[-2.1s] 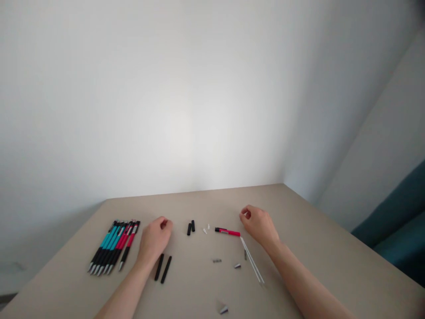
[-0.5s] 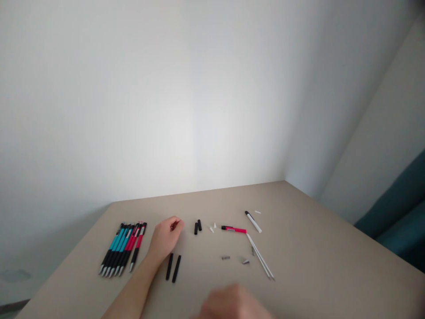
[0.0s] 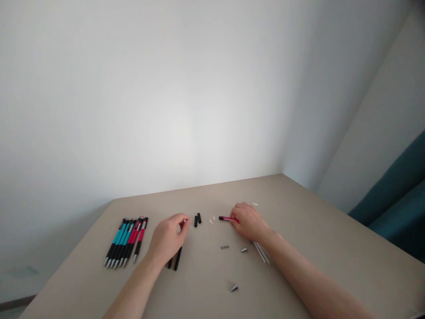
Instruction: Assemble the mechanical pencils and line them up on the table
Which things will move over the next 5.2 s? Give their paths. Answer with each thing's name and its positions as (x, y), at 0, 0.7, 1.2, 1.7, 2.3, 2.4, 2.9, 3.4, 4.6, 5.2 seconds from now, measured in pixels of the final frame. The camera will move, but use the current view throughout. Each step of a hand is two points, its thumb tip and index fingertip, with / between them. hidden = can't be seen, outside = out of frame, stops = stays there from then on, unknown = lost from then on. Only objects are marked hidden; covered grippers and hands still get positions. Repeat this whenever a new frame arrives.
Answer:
red pencil barrel with clip: (229, 219) (210, 228) (174, 220) (192, 232) (204, 236) (204, 236) (204, 237) (205, 236) (198, 223) (203, 229)
thin white lead tube: (260, 253) (260, 253) (260, 253) (260, 253) (260, 253) (260, 253) (260, 253) (260, 253) (226, 216) (210, 230)
left hand: (188, 221)/(190, 224) (204, 226)/(205, 222) (178, 220)/(184, 221) (188, 230)/(197, 223) (207, 238)/(209, 242) (208, 238)/(208, 242) (209, 239)/(209, 241) (208, 238)/(205, 248) (201, 229)/(198, 239) (205, 233)/(208, 235)
right hand: (233, 219)/(232, 221) (214, 234)/(210, 227) (220, 225)/(214, 225) (229, 216)/(223, 217) (265, 209)/(261, 208) (266, 211)/(261, 208) (265, 206)/(257, 195) (249, 209)/(248, 211) (231, 211)/(233, 215) (217, 243)/(213, 234)

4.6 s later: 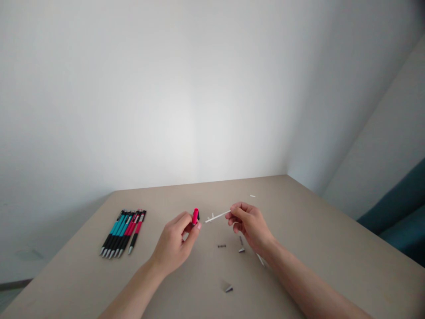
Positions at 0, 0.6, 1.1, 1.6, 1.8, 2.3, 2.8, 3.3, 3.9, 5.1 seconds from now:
red pencil barrel with clip: (195, 219) (199, 226) (205, 230) (208, 233) (199, 223) (169, 213) (188, 224) (188, 224) (192, 232) (193, 234)
thin white lead tube: (224, 214) (207, 227) (231, 208) (226, 206) (233, 208) (235, 213) (211, 229) (212, 235) (210, 231) (218, 232)
small white plastic insert: (208, 219) (208, 219) (208, 219) (208, 219) (208, 219) (208, 219) hidden hidden hidden (204, 230)
left hand: (198, 226)/(194, 235) (201, 230)/(204, 232) (206, 237)/(203, 243) (208, 239)/(203, 249) (204, 226)/(205, 232) (179, 212)/(174, 219) (193, 220)/(199, 221) (193, 222)/(197, 227) (198, 229)/(199, 238) (205, 231)/(200, 245)
right hand: (230, 209)/(232, 214) (213, 242)/(210, 231) (223, 216)/(221, 218) (218, 218)/(219, 223) (222, 215)/(220, 218) (233, 225)/(231, 232) (219, 227)/(207, 223) (217, 231)/(207, 235) (210, 235)/(207, 231) (210, 231)/(204, 232)

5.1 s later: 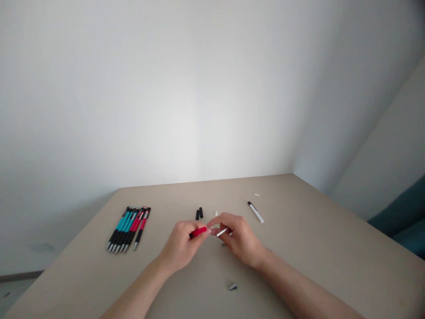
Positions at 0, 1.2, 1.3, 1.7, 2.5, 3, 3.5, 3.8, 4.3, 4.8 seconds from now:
red pencil barrel with clip: (198, 232) (193, 227) (194, 226) (196, 229) (206, 229) (209, 228) (215, 241) (212, 243) (204, 250) (203, 251)
thin white lead tube: (223, 231) (234, 213) (236, 213) (232, 217) (231, 239) (247, 216) (232, 222) (230, 223) (219, 225) (213, 225)
left hand: (210, 229)/(205, 243) (199, 223)/(195, 235) (199, 223)/(195, 235) (201, 226)/(200, 235) (211, 231)/(209, 239) (212, 226)/(217, 240) (221, 237)/(223, 246) (219, 231)/(221, 247) (215, 228)/(220, 240) (213, 228)/(218, 239)
right hand: (215, 230)/(209, 231) (235, 212)/(228, 210) (234, 213)/(229, 212) (229, 216)/(227, 218) (214, 226)/(214, 224) (238, 209)/(225, 218) (235, 209)/(211, 220) (224, 215)/(207, 226) (216, 218)/(218, 232) (215, 215)/(217, 225)

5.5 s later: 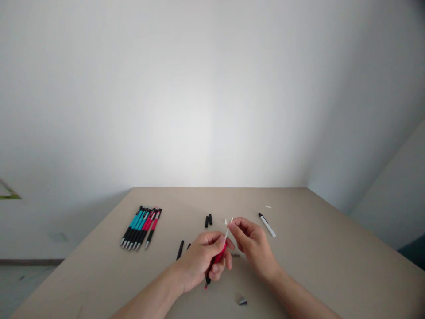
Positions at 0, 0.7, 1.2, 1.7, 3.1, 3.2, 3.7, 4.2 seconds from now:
small metal spring: (236, 255) (236, 255) (236, 255) (236, 255) (238, 223) (237, 224) (235, 225) (229, 231)
left hand: (228, 237)/(231, 248) (228, 236)/(230, 246) (228, 234)/(226, 243) (227, 233)/(224, 244) (226, 237)/(223, 254) stops
right hand: (228, 223)/(231, 235) (228, 225)/(232, 236) (227, 226)/(231, 239) (226, 229)/(228, 242) (240, 218)/(236, 219) (239, 219)/(236, 220) (236, 221)/(233, 221) (228, 227)/(227, 231)

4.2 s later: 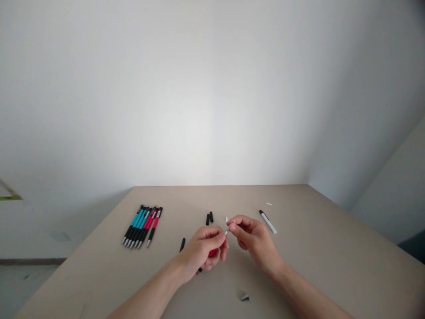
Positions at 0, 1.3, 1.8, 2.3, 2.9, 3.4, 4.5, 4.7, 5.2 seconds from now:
red pencil barrel with clip: (211, 254) hidden hidden hidden hidden (201, 258) (198, 255) (198, 255) (201, 254)
thin white lead tube: (226, 232) (205, 217) (204, 216) (215, 229) (218, 240) hidden hidden hidden hidden
black grip tube: hidden (196, 268) (208, 270) (232, 226) (229, 234) (225, 239) stops
left hand: (228, 234)/(226, 249) (204, 221)/(201, 234) (203, 217)/(199, 231) (215, 229)/(210, 243) (220, 240)/(214, 255) (215, 251)/(220, 250) (218, 248)/(215, 246) stops
right hand: (229, 224)/(227, 228) (219, 264)/(209, 257) (215, 277)/(207, 284) (237, 229)/(230, 222) (236, 237)/(222, 230) (227, 239)/(220, 237) (229, 241)/(223, 242) (228, 241)/(226, 251) (226, 241)/(226, 251)

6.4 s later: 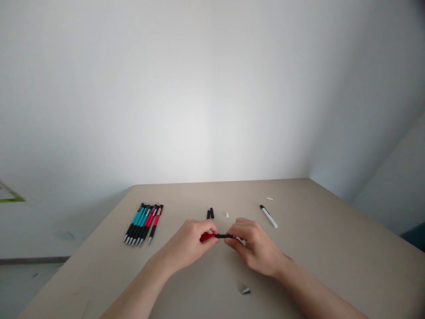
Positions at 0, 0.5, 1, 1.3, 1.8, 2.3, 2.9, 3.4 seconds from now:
red pencil barrel with clip: (206, 237) (208, 236) (208, 231) (210, 224) (209, 217) stops
black grip tube: (224, 236) (226, 234) (225, 230) (229, 227) (231, 222) (231, 221) (230, 222) (229, 226)
left hand: (215, 240)/(217, 243) (216, 240)/(220, 239) (214, 232)/(211, 241) (212, 224)/(212, 228) (204, 212)/(203, 216) (204, 209)/(204, 217) (202, 207)/(202, 218) (203, 212)/(204, 215)
right hand: (227, 238)/(230, 247) (227, 237)/(227, 242) (231, 228)/(237, 243) (233, 223)/(241, 242) (235, 221)/(241, 241) (235, 220)/(240, 238) (233, 223)/(236, 237) (232, 220)/(242, 249)

